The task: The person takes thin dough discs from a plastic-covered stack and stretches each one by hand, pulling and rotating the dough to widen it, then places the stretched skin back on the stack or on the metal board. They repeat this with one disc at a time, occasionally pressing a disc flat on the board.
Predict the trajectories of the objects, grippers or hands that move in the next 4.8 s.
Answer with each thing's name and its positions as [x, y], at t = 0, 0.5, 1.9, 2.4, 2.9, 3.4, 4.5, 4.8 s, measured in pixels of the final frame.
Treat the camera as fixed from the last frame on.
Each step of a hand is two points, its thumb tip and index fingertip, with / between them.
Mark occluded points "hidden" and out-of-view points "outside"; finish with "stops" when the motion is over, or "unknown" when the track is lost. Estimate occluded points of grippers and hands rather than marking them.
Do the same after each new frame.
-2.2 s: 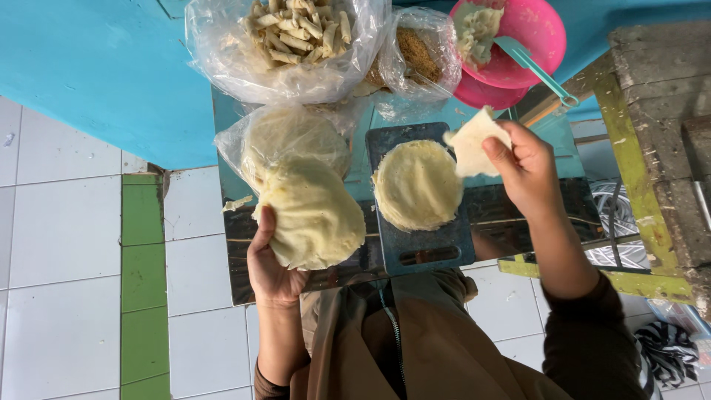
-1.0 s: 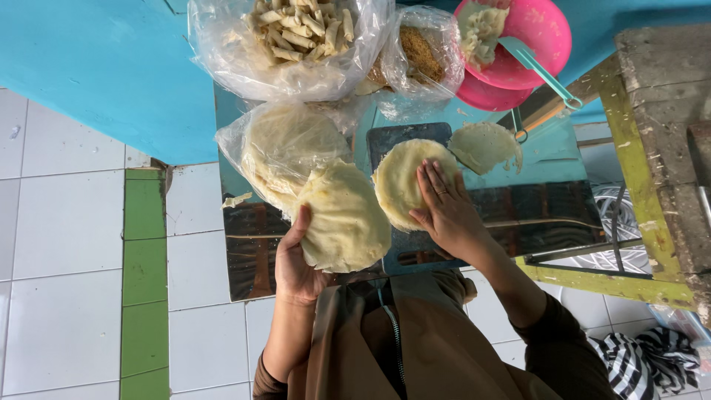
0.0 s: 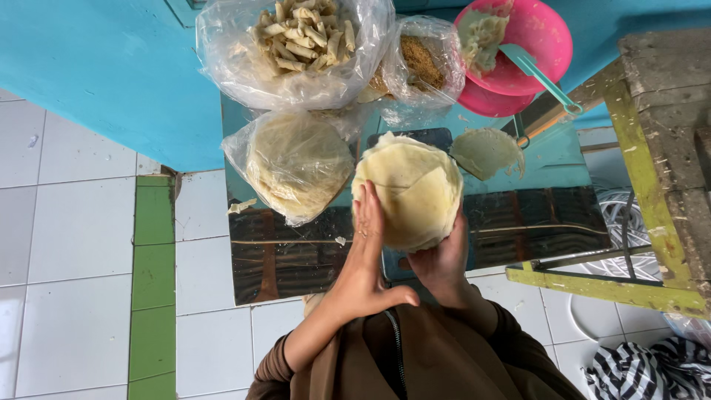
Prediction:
handful of stacked dough discs: [408, 193] [370, 197] [369, 198] [356, 207] [314, 220] [310, 222] [360, 206] [359, 211]
thin round dough skin: hidden hidden hidden [401, 198] [467, 180] [421, 182] stops
thin round dough skin: hidden hidden hidden hidden hidden hidden [395, 203] [417, 205]
left hand: [420, 299]/[376, 198] [342, 213]/[374, 192] [358, 218]/[373, 205] [326, 208]/[345, 189] [274, 222]/[298, 201] [273, 222]/[295, 202] [334, 220]/[363, 197] [317, 207]/[342, 187]
right hand: [454, 206]/[415, 189] [379, 226]/[378, 202] [377, 219]/[382, 213] [437, 183]/[413, 179] [498, 163]/[481, 153] [428, 223]/[411, 204] [406, 213]/[394, 196] [453, 187]/[422, 178]

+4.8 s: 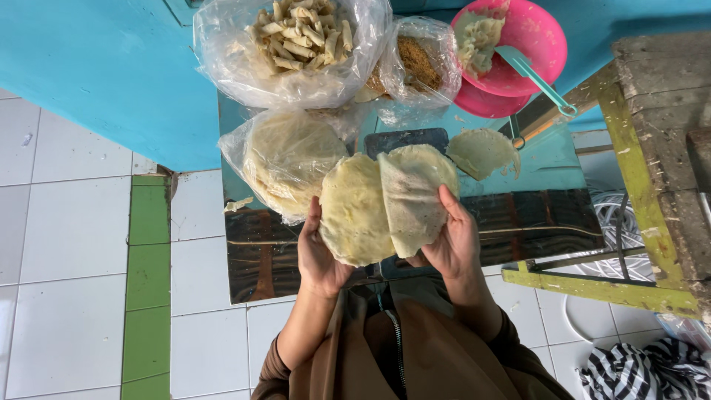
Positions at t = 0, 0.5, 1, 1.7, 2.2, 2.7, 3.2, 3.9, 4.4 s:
handful of stacked dough discs: [355, 211] [312, 215] [313, 221] [331, 221] [355, 207] [364, 195] [363, 197] [387, 227] [408, 191]
thin round dough skin: [413, 202] [480, 164] [412, 187] [412, 190] [415, 181] stops
left hand: [314, 206]/[339, 186] [265, 215]/[285, 192] [267, 219]/[291, 199] [287, 213]/[314, 196] [307, 199]/[348, 183] [326, 202]/[367, 184] [392, 232]/[373, 188] [344, 228]/[348, 164] [337, 226]/[384, 212]
right hand: [449, 187]/[418, 178] [520, 150]/[484, 136] [403, 237]/[392, 198] [436, 159]/[440, 155] [433, 157]/[433, 144] [370, 241]/[371, 231] [382, 222]/[379, 218] [416, 209]/[409, 167] [430, 192]/[437, 171]

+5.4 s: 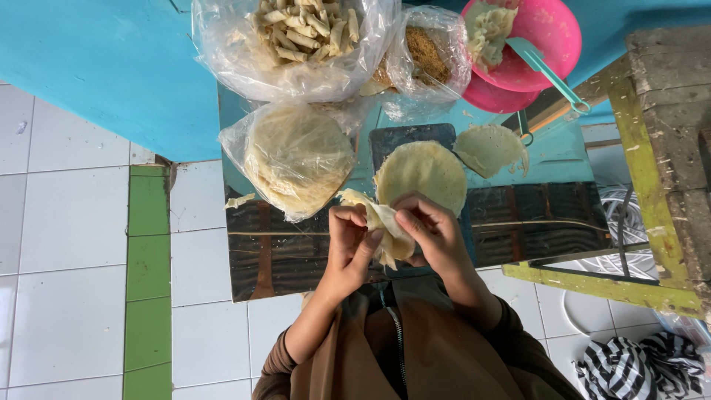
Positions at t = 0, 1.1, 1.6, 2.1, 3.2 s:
handful of stacked dough discs: [380, 226] [297, 234] [287, 240] [325, 234] [354, 199]
thin round dough skin: [386, 219] [446, 186] [421, 182] stops
left hand: [376, 232]/[359, 221] [261, 217]/[264, 200] [259, 226]/[261, 208] [301, 221]/[300, 197] [316, 212]/[352, 184]
right hand: [405, 214]/[398, 215] [492, 160]/[479, 146] [421, 219]/[404, 204] [415, 226]/[409, 203] [360, 221]/[359, 207]

